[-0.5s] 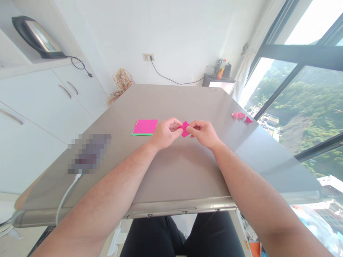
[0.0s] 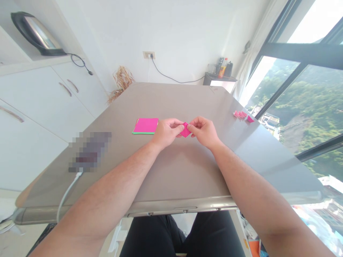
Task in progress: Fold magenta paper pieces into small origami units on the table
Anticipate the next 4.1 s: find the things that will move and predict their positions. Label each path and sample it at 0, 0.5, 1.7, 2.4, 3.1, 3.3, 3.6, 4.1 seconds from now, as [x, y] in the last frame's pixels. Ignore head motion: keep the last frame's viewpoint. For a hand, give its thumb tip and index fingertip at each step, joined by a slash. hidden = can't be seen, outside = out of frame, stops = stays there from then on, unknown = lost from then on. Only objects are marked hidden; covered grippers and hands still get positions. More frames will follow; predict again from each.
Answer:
folded magenta origami paper: [185, 130] [185, 130] [184, 131] [184, 132] [184, 138] [183, 135] stops
left hand: [187, 126]/[186, 126] [187, 125]/[186, 127] [187, 125]/[186, 128] [186, 125]/[185, 130] [182, 131]/[181, 135] [179, 128]/[179, 131] stops
right hand: [187, 126]/[190, 127] [189, 127]/[186, 127] [189, 127]/[185, 128] [187, 128]/[186, 129] [187, 133]/[187, 134] [190, 131]/[188, 131] [190, 134]/[188, 133] [188, 134]/[189, 134]

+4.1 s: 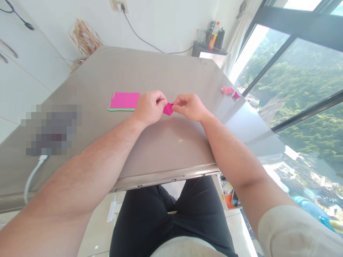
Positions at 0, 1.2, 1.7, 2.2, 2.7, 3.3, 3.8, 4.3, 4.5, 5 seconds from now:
folded magenta origami paper: [168, 109] [172, 105] [171, 105] [171, 105] [167, 101] [170, 103] [173, 108] [169, 87] [168, 89] [171, 88]
left hand: [165, 102]/[166, 105] [164, 99]/[165, 102] [165, 98]/[166, 101] [168, 98]/[164, 99] [166, 92]/[159, 96] [163, 95]/[163, 99] [168, 108]/[164, 108] [168, 94]/[165, 98] stops
right hand: [174, 108]/[175, 109] [173, 102]/[178, 98] [169, 106]/[176, 103] [172, 105]/[180, 106] [168, 102]/[175, 103] [171, 101]/[177, 102] [172, 106]/[176, 106] [165, 93]/[170, 98] [167, 93]/[170, 99] [169, 92]/[171, 98]

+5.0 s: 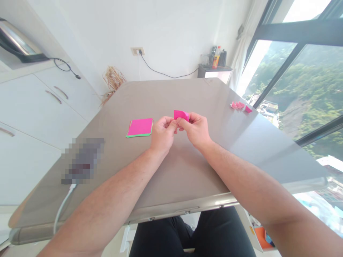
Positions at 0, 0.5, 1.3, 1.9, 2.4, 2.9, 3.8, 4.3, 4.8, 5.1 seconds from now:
folded magenta origami paper: [181, 116] [181, 116] [173, 114] [175, 116] [176, 116] [178, 116] [174, 122] [173, 122] [173, 124] [174, 124]
left hand: [178, 119]/[177, 124] [177, 120]/[176, 123] [170, 118]/[170, 121] [172, 119]/[172, 122] [173, 119]/[173, 122] [174, 119]/[174, 123] [178, 121]/[179, 121] stops
right hand: [178, 120]/[181, 124] [178, 118]/[180, 124] [176, 119]/[178, 123] [180, 116]/[180, 121] [181, 116]/[180, 119] [181, 115]/[180, 119] [176, 126]/[179, 130] [176, 126]/[178, 131] [181, 122]/[180, 123] [183, 121]/[180, 124]

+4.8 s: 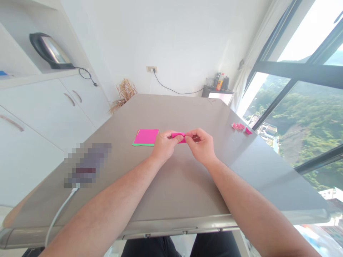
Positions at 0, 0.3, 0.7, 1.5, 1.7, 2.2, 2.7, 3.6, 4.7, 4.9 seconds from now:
left hand: [185, 136]/[183, 136] [186, 136]/[184, 137] [186, 136]/[185, 137] [186, 138]/[185, 140] [187, 138]/[185, 141] [186, 136]/[182, 136] [188, 137]/[183, 137] [190, 140]/[182, 134] [186, 135]/[180, 131] [188, 136]/[181, 133]

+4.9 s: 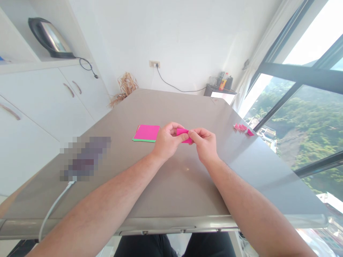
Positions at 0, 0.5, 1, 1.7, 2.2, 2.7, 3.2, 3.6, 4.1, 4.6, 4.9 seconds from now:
left hand: [191, 134]/[183, 130] [189, 132]/[183, 130] [184, 129]/[184, 132] [186, 131]/[186, 134] [192, 136]/[191, 137] [184, 132]/[182, 132] [185, 136]/[183, 123] [188, 137]/[187, 134] [188, 138]/[189, 136] [183, 134]/[185, 131] [183, 134]/[186, 130]
right hand: [189, 132]/[189, 136] [192, 131]/[189, 136] [188, 134]/[188, 138] [190, 133]/[189, 137] [191, 131]/[191, 137] [188, 135]/[189, 137] [189, 135]/[193, 133] [188, 140]/[190, 138] [191, 139]/[191, 139] [192, 137]/[188, 133] [193, 134]/[188, 131]

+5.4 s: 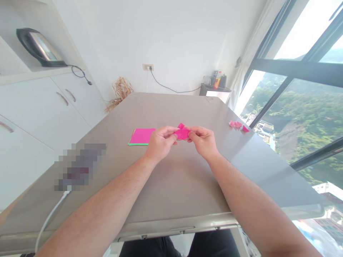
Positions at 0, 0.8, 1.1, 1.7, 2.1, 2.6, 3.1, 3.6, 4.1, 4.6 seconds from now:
right hand: [188, 133]/[183, 130] [188, 137]/[181, 132] [189, 136]/[182, 131] [190, 137]/[182, 133] [190, 137]/[181, 132] [190, 136]/[182, 133] [189, 137]/[184, 138] [183, 136]/[184, 138] [184, 132]/[186, 137] [183, 136]/[185, 141]

